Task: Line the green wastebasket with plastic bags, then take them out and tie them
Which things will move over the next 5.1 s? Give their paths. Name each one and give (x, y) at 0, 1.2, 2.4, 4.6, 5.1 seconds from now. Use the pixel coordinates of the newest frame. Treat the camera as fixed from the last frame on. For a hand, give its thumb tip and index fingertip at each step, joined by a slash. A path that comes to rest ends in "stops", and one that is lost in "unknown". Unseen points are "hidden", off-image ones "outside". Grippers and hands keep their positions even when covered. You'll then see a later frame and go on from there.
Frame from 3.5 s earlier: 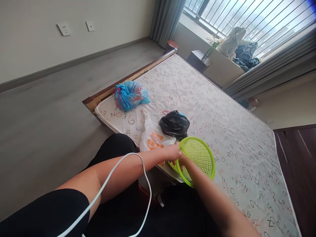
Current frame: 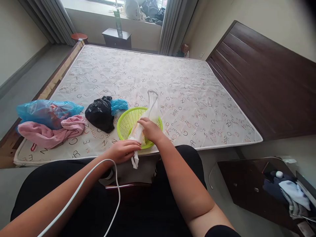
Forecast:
green wastebasket: (138, 127) (138, 127) (138, 127) (124, 142) (125, 142)
white and orange plastic bag: (143, 128) (133, 128) (135, 128) (149, 137) (150, 137)
left hand: (133, 149)/(142, 150) (91, 119)/(86, 112) (120, 130)/(117, 132) (125, 135)/(127, 125) unknown
right hand: (146, 127)/(136, 122) (145, 136)/(143, 141) unknown

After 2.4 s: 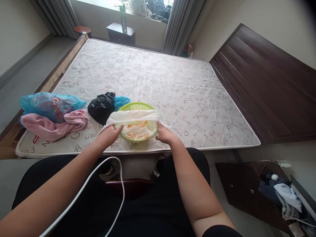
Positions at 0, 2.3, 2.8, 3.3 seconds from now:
green wastebasket: (137, 122) (127, 138) stops
white and orange plastic bag: (136, 126) (144, 135) stops
left hand: (123, 127)/(119, 128) (127, 131)/(130, 122) unknown

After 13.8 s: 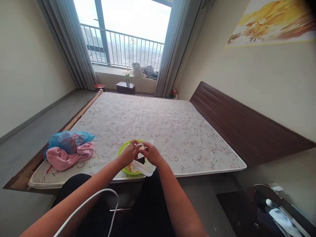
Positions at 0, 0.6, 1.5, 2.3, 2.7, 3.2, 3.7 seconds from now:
white and orange plastic bag: (140, 165) (137, 159) (140, 159) (136, 160) (135, 159) (135, 167) (137, 164)
left hand: (141, 147)/(138, 145) (126, 154)/(130, 152) (147, 167)/(146, 160) (140, 152)/(139, 155) (139, 157)/(137, 155) (136, 159)/(136, 160) (135, 162)/(140, 161)
right hand: (140, 150)/(137, 146) (154, 155)/(156, 154) (135, 153)/(135, 154) (142, 152)/(141, 154) (137, 162)/(136, 163) (138, 151)/(133, 153) (140, 152)/(142, 155)

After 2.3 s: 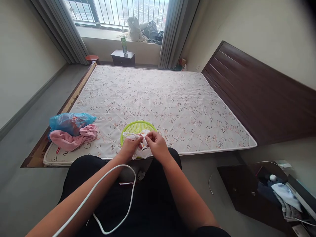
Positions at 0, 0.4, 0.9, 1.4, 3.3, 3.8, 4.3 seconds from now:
white and orange plastic bag: (140, 145) (139, 143) (139, 151) (142, 148) (103, 127) (103, 127) hidden
pink cloth: (73, 138) (73, 138) (73, 138) (73, 138) (71, 138) (85, 131) (104, 121)
left hand: (144, 137)/(142, 139) (143, 142)/(140, 139) (139, 145)/(140, 145) (139, 146)/(144, 146) (90, 134)/(82, 135) unknown
right hand: (145, 137)/(145, 139) (141, 146)/(140, 147) (141, 136)/(136, 137) (143, 137)/(146, 139) (159, 147)/(159, 147) (159, 150)/(159, 151) (155, 147)/(153, 148)

